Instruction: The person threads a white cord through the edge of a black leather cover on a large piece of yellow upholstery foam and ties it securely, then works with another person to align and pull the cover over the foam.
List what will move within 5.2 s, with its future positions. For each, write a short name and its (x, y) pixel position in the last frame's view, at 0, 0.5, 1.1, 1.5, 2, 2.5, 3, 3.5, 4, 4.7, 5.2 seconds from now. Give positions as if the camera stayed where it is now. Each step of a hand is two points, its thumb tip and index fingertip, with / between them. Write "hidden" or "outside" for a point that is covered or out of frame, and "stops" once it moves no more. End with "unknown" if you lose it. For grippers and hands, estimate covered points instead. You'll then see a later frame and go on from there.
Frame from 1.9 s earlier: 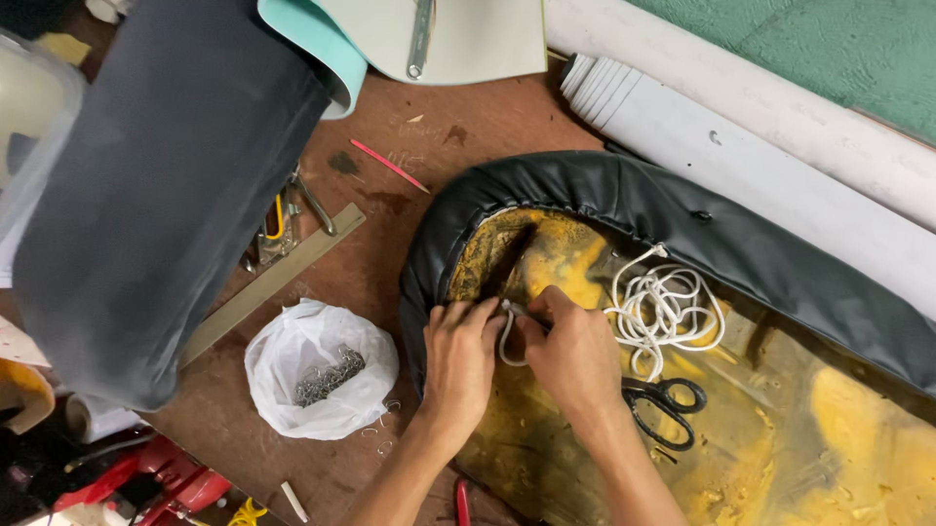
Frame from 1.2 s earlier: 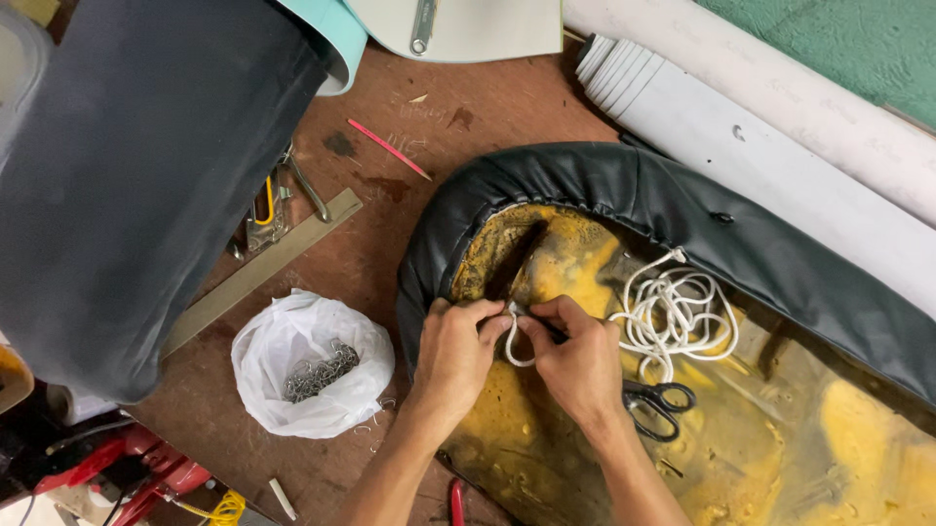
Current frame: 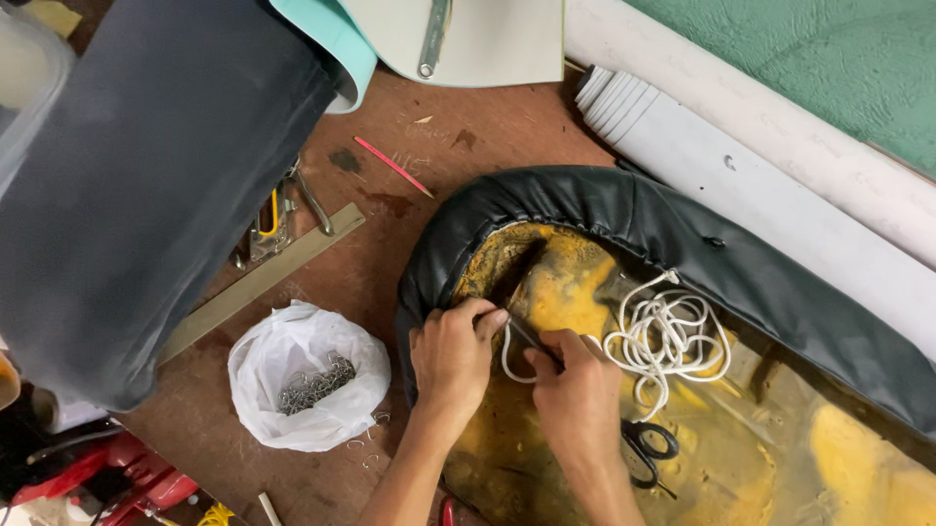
white cord: (665, 336) (660, 337) (714, 357) (715, 346) (670, 335) (650, 323) (650, 315) (653, 310) (659, 316) (664, 323) (671, 324)
black-handled scissors: (608, 418) (604, 423) (713, 447) (716, 440) stops
left hand: (501, 313)/(492, 313) (501, 313)/(496, 312) (633, 455)/(637, 455) (653, 480)/(656, 472) (621, 403)/(609, 396) (589, 395)/(577, 388) (596, 387)/(584, 380) (600, 385)/(589, 377) (605, 393)/(596, 386) (613, 399)/(607, 394) (619, 401)/(608, 396)
right hand: (534, 350)/(548, 338) (534, 359)/(546, 346) (671, 431)/(695, 394) (597, 462)/(590, 410) (607, 415)/(606, 397) (589, 405)/(589, 392) (593, 394)/(591, 378) (589, 386)/(587, 369) (583, 389)/(588, 367) (590, 391)/(591, 372) (602, 389)/(595, 366)

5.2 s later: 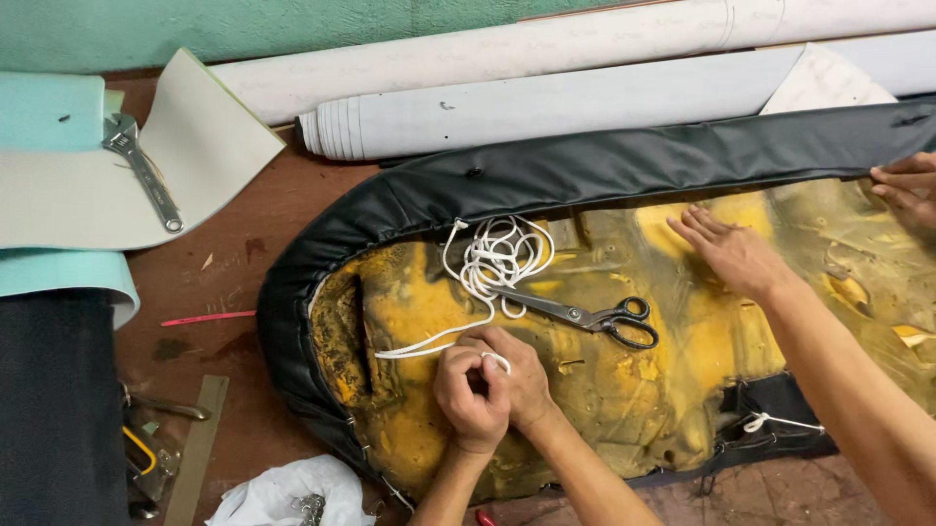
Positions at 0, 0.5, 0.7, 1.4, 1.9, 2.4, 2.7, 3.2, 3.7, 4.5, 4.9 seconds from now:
left hand: (491, 355)/(481, 358) (491, 353)/(482, 356) (491, 352)/(484, 355) (514, 330)/(497, 329) (581, 282)/(575, 282) (579, 290)/(574, 284) stops
right hand: (476, 356)/(465, 341) (477, 355)/(466, 342) (470, 360)/(463, 344) (695, 217)/(693, 192) (656, 237)/(664, 213) (640, 233)/(665, 196) (645, 227)/(657, 190) (660, 226)/(663, 204) (655, 227)/(658, 209) (657, 233)/(686, 212) (679, 241)/(684, 225)

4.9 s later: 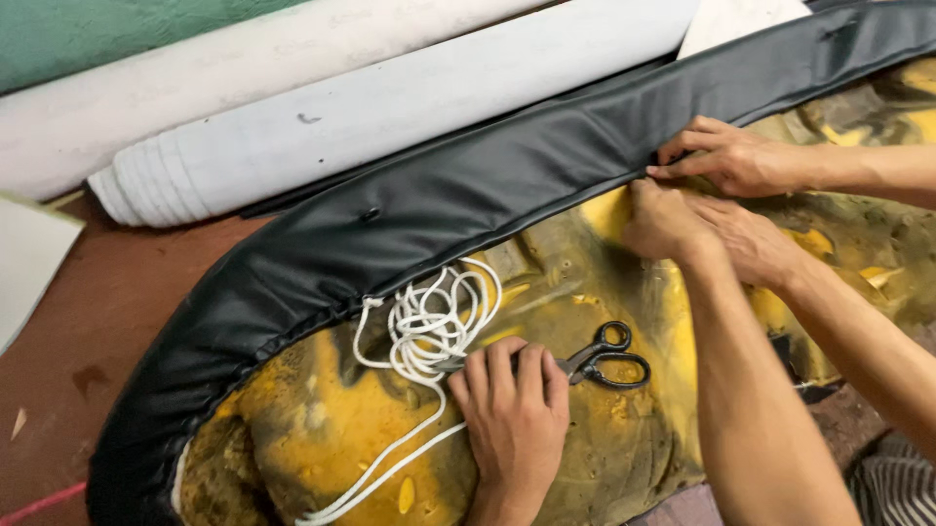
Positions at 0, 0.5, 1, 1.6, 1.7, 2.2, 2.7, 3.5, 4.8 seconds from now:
left hand: (547, 355)/(539, 353) (553, 349)/(545, 351) (513, 297)/(488, 253) (509, 295)/(487, 265) (513, 297)/(490, 257) (523, 313)/(501, 278) (537, 373)/(498, 332) (430, 392)/(393, 365) (406, 350)/(364, 320)
right hand: (641, 221)/(643, 198) (654, 191)/(660, 160) (686, 199)/(674, 161) (601, 231)/(597, 188) (546, 278)/(523, 250) (504, 299)/(485, 278) (504, 304)/(477, 279) (471, 306)/(449, 302) (483, 313)/(473, 309)

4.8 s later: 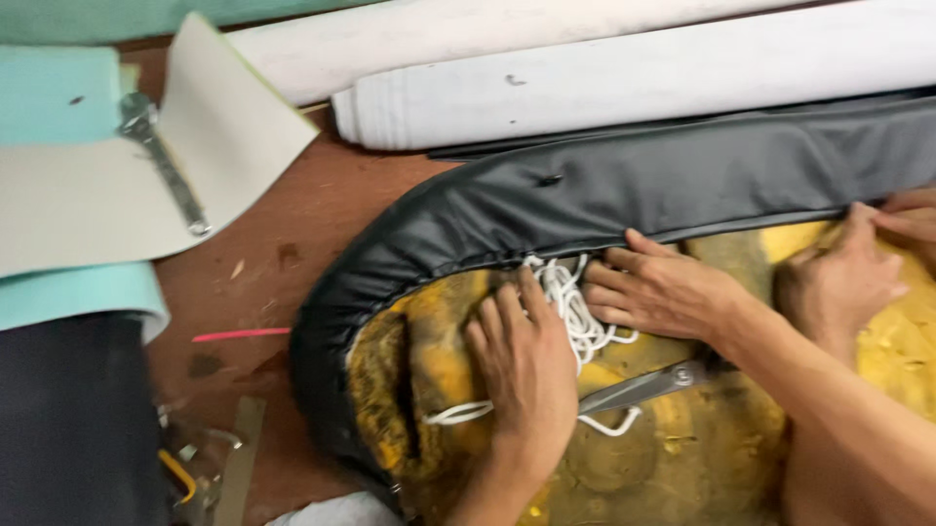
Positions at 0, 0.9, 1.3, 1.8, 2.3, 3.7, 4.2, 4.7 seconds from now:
white cord: (573, 307) (573, 307) (573, 307) (573, 307) (593, 326) (593, 323) (591, 332) (583, 352)
black-handled scissors: (680, 377) (680, 377) (680, 377) (680, 377) (690, 383) (699, 369) (701, 307) (665, 292)
left hand: (547, 308)/(515, 270) (561, 298)/(524, 269) (562, 300)/(529, 272) (550, 274)/(538, 263) (548, 268)/(541, 261) (551, 276)/(545, 277) (553, 281)/(552, 291) (553, 285)/(549, 292)
right hand: (616, 298)/(609, 291) (805, 231)/(814, 195) (816, 241)/(849, 206) (752, 341)/(748, 302) (630, 425)/(649, 387) (649, 404)/(654, 371) (613, 291)/(611, 264) (568, 292)/(578, 274)

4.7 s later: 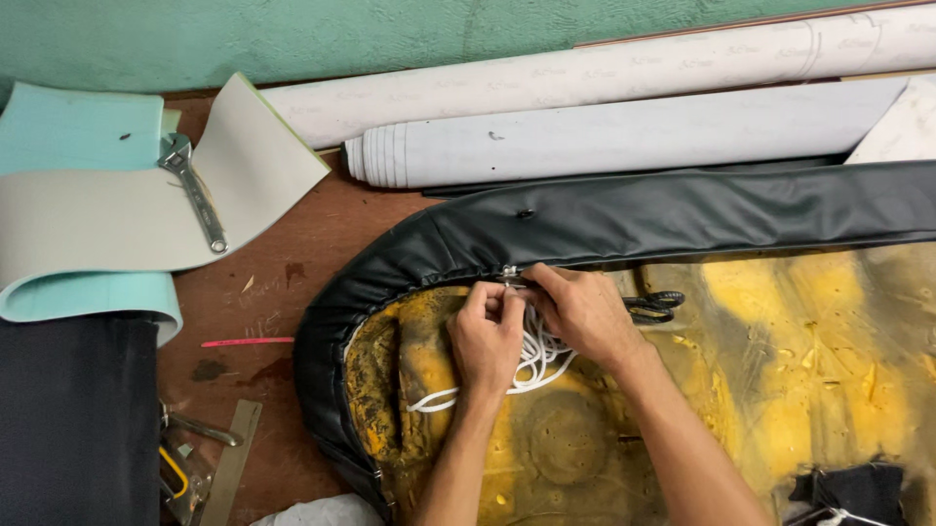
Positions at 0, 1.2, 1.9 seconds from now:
white cord: (537, 348) (539, 328) (540, 332)
black-handled scissors: (607, 304) (633, 358) (630, 358)
left hand: (514, 291)/(511, 298) (501, 279)/(503, 281) (524, 287)/(523, 282)
right hand: (524, 295)/(533, 281) (567, 319)/(589, 324) (565, 319)/(585, 322)

